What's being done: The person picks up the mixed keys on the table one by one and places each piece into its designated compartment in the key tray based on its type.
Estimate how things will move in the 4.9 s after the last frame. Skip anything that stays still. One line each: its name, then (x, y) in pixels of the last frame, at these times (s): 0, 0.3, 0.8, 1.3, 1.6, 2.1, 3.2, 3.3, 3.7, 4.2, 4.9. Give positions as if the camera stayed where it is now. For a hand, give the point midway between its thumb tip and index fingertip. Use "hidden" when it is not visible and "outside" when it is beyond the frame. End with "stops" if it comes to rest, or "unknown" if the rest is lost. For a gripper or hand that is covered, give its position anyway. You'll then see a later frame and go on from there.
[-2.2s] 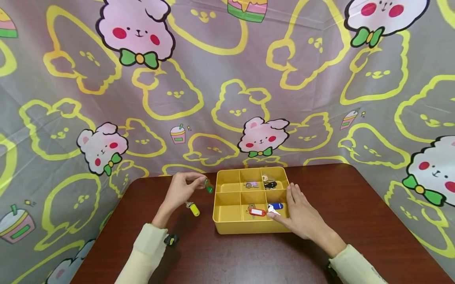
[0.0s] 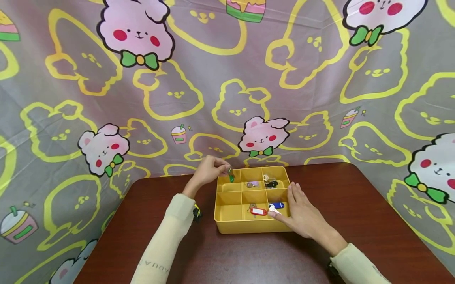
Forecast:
key with green tag: (231, 176) (233, 175) (235, 174) (236, 175) (237, 176) (237, 175) (233, 189) stops
left hand: (230, 168) (231, 166) (233, 165) (234, 165) (235, 166) (235, 166) (230, 170) (230, 171) (229, 172) (226, 174) (216, 181)

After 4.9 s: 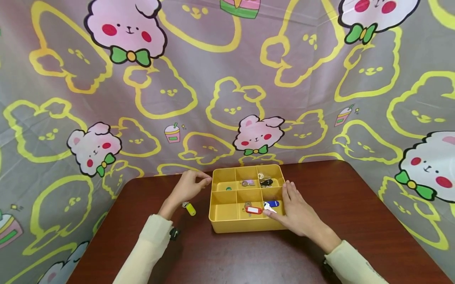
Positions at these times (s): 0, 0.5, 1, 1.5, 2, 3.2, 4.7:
left hand: (211, 181) (204, 187) (200, 191) (196, 195) (193, 199) (190, 204) (186, 206)

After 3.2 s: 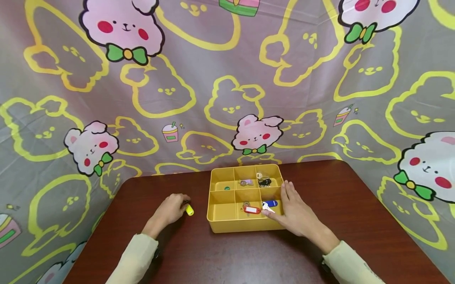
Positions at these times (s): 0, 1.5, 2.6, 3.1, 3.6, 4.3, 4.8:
key with yellow tag: (189, 209) (187, 210) (186, 208) (189, 205) (189, 199) stops
left hand: (188, 204) (184, 206) (183, 202) (186, 198) (187, 194) stops

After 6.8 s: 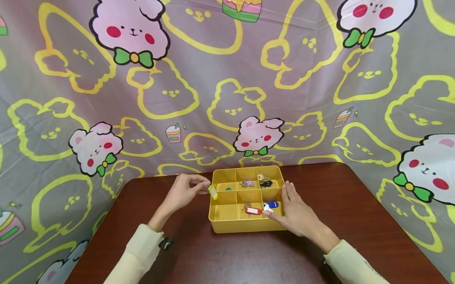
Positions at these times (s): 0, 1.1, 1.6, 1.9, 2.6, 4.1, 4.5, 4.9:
key with yellow tag: (213, 192) (217, 188) (221, 192) (225, 193) (228, 194) (232, 200) (231, 201) (226, 210)
left hand: (209, 185) (215, 181) (219, 184) (223, 184) (226, 186) (230, 193) stops

